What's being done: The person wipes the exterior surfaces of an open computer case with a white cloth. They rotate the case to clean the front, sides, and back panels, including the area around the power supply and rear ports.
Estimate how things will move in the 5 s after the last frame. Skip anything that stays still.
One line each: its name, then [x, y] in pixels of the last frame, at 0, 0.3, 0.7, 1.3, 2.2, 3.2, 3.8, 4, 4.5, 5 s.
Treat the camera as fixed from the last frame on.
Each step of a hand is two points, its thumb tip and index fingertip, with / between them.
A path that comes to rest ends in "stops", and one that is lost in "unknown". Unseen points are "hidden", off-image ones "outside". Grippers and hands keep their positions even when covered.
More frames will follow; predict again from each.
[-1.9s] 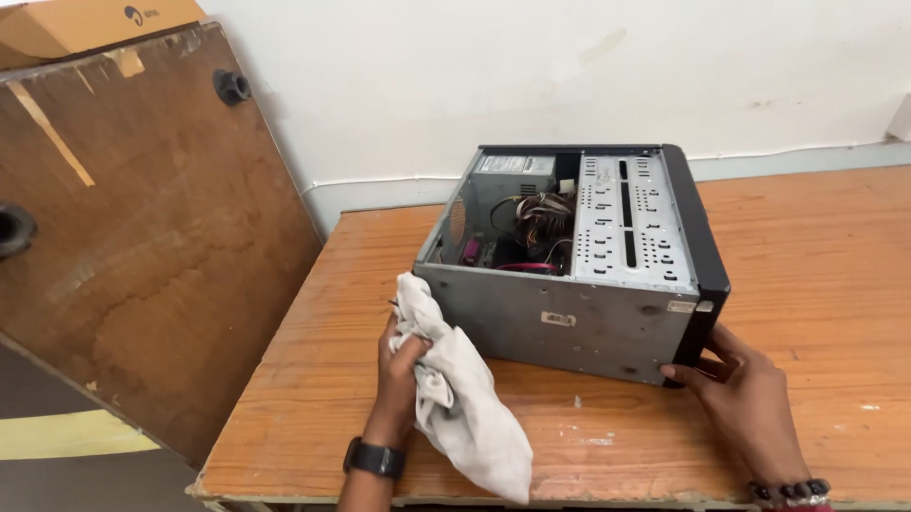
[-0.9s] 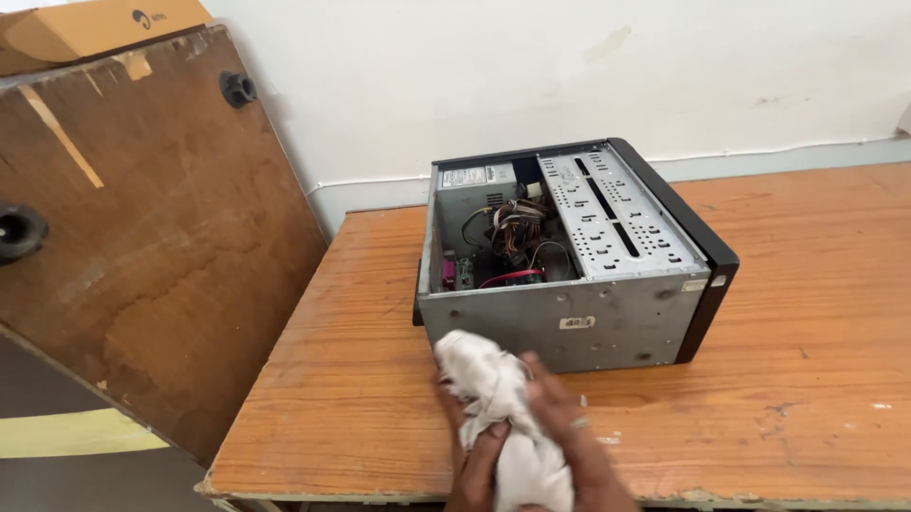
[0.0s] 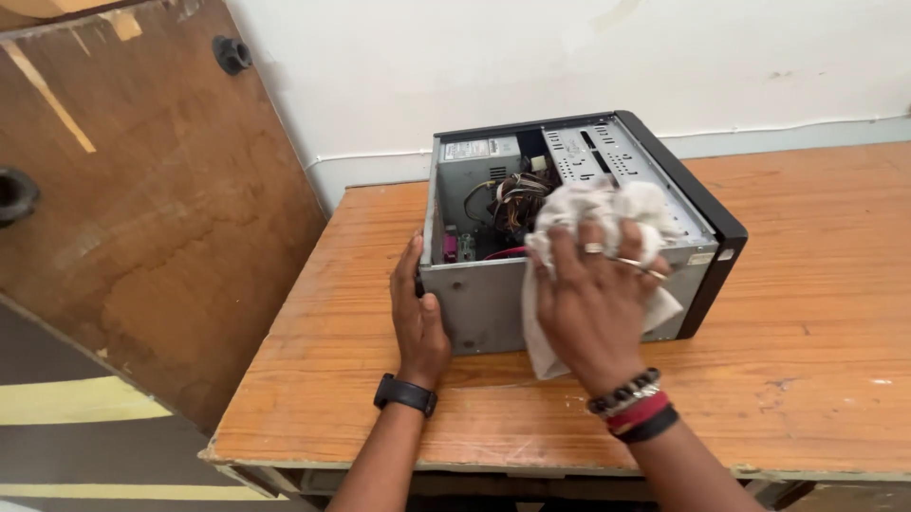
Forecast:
white cloth: [598, 249] [475, 248] [494, 267] [673, 258] [456, 278] [643, 362] [560, 374] [480, 391] [546, 380] [691, 373]
left hand: [430, 292]/[418, 240] [448, 286]/[411, 248] [429, 300]/[414, 249] [439, 293]/[415, 250] [431, 294]/[418, 257] [418, 309]/[420, 255] [426, 304]/[419, 254] [427, 305]/[424, 256] [432, 304]/[427, 256] [448, 296]/[425, 259]
right hand: [543, 258]/[561, 235] [433, 305]/[437, 251] [455, 306]/[460, 249] [650, 282]/[653, 230] [452, 348]/[421, 310] [616, 361]/[653, 335] [531, 383]/[555, 354] [452, 415]/[468, 351] [523, 392]/[540, 343] [653, 366]/[690, 336]

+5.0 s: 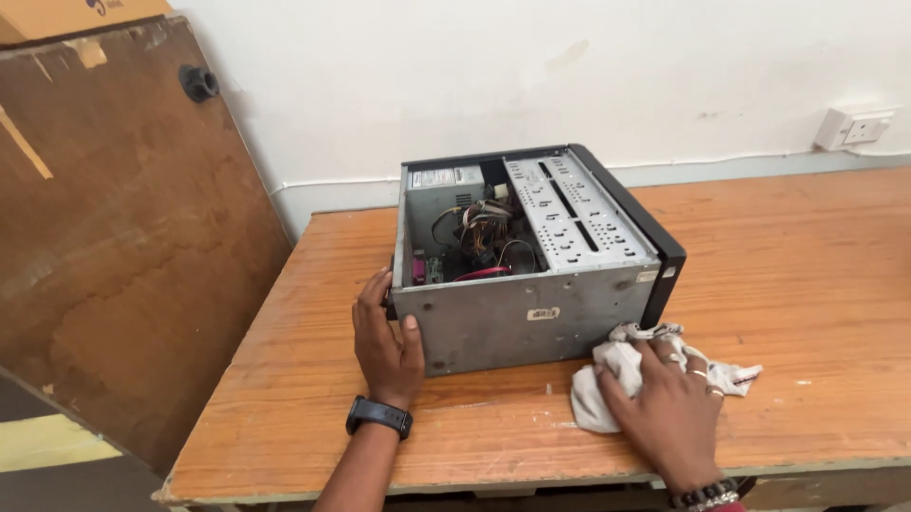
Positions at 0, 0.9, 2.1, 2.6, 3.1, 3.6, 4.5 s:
white cloth: [638, 375] [523, 396] [490, 405] [492, 403] [506, 375] [641, 315] [492, 299]
left hand: [410, 310]/[388, 274] [426, 321]/[377, 274] [411, 317]/[379, 274] [413, 315]/[381, 273] [410, 315]/[383, 273] stops
right hand: [604, 370]/[636, 341] [509, 420]/[507, 375] [478, 429]/[470, 384] [480, 427]/[470, 382] [505, 395]/[494, 357] [645, 318]/[680, 296] [434, 319]/[480, 271]

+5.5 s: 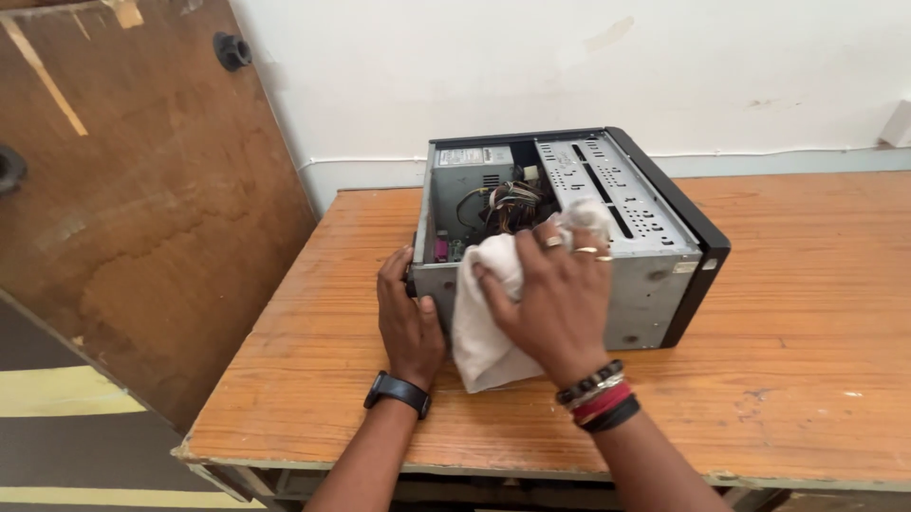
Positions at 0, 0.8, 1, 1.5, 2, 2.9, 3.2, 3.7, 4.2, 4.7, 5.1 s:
white cloth: [510, 296] [613, 281] [602, 288] [586, 265] [563, 209] [573, 221] [580, 232] [601, 249] [612, 248] [612, 310] [611, 310]
right hand: [484, 268]/[523, 247] [618, 246]/[655, 210] [611, 240]/[621, 225] [563, 213]/[577, 206] [547, 170]/[555, 161] [558, 192]/[573, 182] [576, 203]/[591, 208] [568, 247]/[606, 241] [567, 274]/[623, 227] [568, 341]/[625, 282] [565, 342]/[626, 284]

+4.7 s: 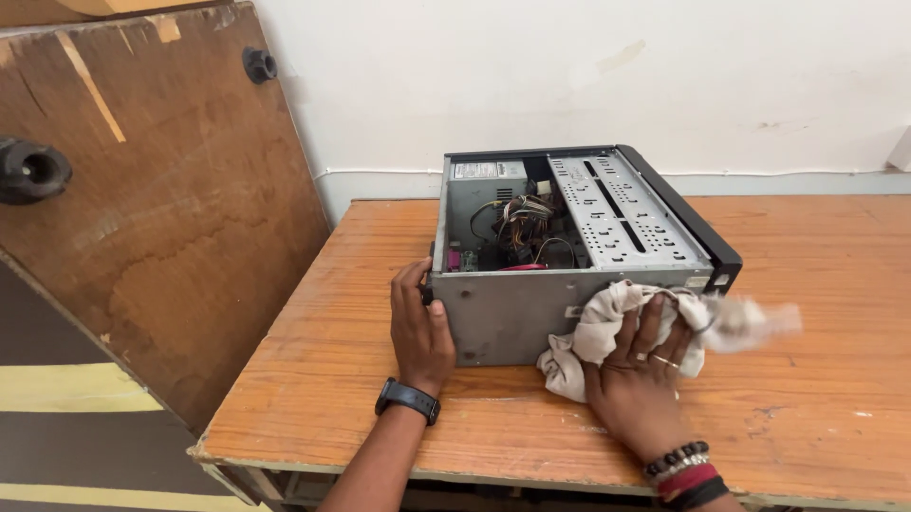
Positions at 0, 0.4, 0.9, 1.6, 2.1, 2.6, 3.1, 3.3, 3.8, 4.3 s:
white cloth: [626, 330] [625, 330] [536, 360] [570, 347] [612, 344] [554, 350] [538, 357] [554, 352] [593, 345] [517, 312]
right hand: [581, 359]/[639, 302] [579, 360]/[641, 304] [531, 406]/[519, 335] [537, 375]/[586, 314] [608, 340]/[602, 350] [543, 378]/[565, 311] [529, 394]/[525, 329] [535, 386]/[552, 317] [569, 344]/[621, 311] [489, 340]/[499, 277]

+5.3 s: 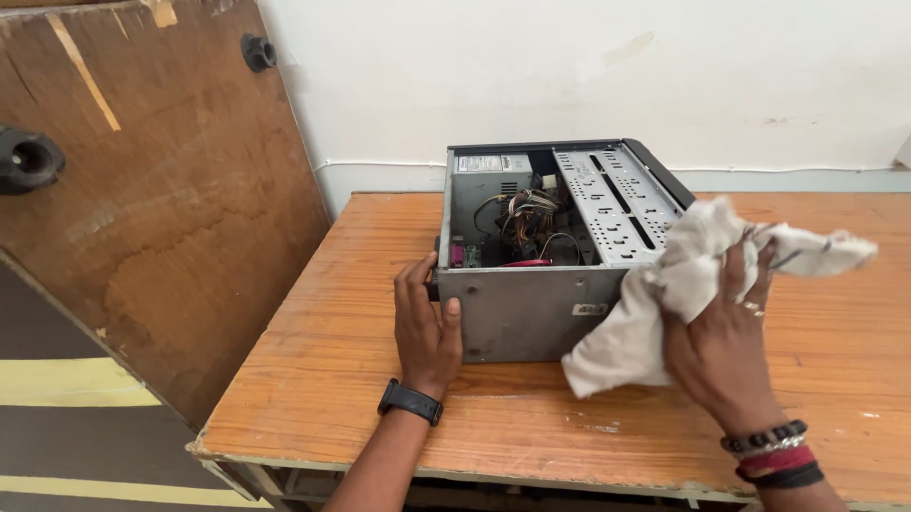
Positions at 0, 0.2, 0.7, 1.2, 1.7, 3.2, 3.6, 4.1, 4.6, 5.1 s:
open computer case: [572, 252] [571, 252] [578, 254] [573, 249] [573, 249] [592, 258] [590, 262] [588, 261] [590, 259] [577, 265]
white cloth: [683, 287] [661, 294] [649, 261] [621, 202] [621, 202] [582, 283] [467, 266] [443, 220] [420, 260] [415, 284]
left hand: [454, 294]/[434, 256] [455, 295]/[434, 256] [455, 295]/[434, 257] [457, 290]/[435, 251] [462, 289]/[437, 253] [533, 296]/[510, 256] [420, 272]/[406, 254] [417, 217]/[434, 214] [412, 271]/[421, 262] [431, 233]/[422, 262]
right hand: [671, 304]/[703, 251] [686, 246]/[693, 231] [638, 202]/[660, 183] [603, 168]/[627, 154] [605, 172]/[632, 153] [721, 240]/[706, 221] [707, 243]/[697, 230] [714, 258]/[702, 227] [725, 259]/[709, 228] [698, 263]/[751, 256]

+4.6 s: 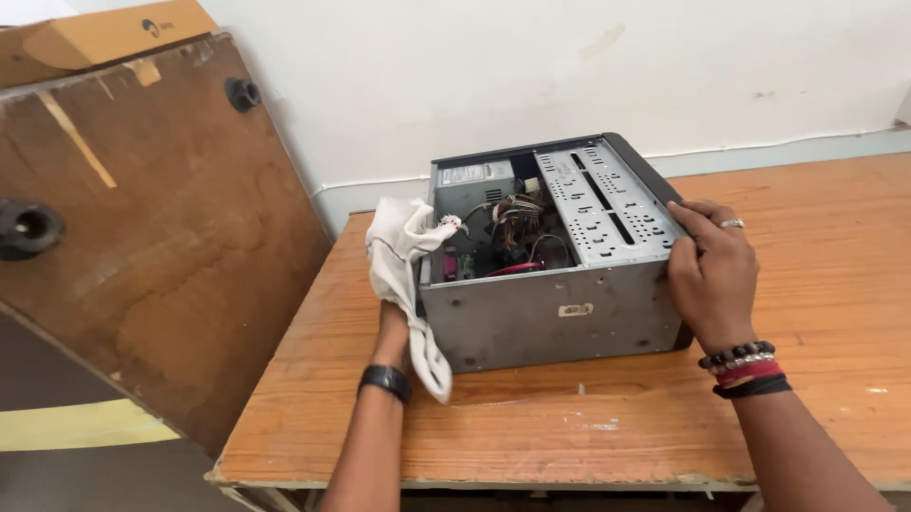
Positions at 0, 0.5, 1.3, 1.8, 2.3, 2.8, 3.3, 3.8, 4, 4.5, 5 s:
open computer case: [561, 253] [552, 260] [555, 261] [545, 258] [542, 256] [542, 286] [573, 297] [545, 275] [541, 264] [549, 264] [552, 260]
white cloth: [406, 270] [398, 295] [452, 340] [416, 315] [366, 353] [361, 304] [406, 326] [405, 347] [403, 353] [400, 357] [324, 218]
left hand: [399, 282]/[408, 272] [406, 245]/[404, 273] [467, 285]/[429, 310] [387, 264]/[390, 290] [329, 293]/[356, 290] [306, 264]/[308, 248] [381, 284]/[392, 293] [366, 313]/[385, 321] [364, 324]/[382, 329] [369, 331]/[379, 324] [392, 209]/[356, 197]
right hand: [691, 239]/[673, 208] [667, 245]/[722, 231] [655, 226]/[724, 219] [551, 300]/[585, 252] [428, 354]/[481, 311] [507, 362]/[544, 360] [597, 435]/[681, 353] [658, 358]/[653, 313] [660, 318]/[650, 297] [682, 312]/[673, 298] [698, 307]/[679, 285]

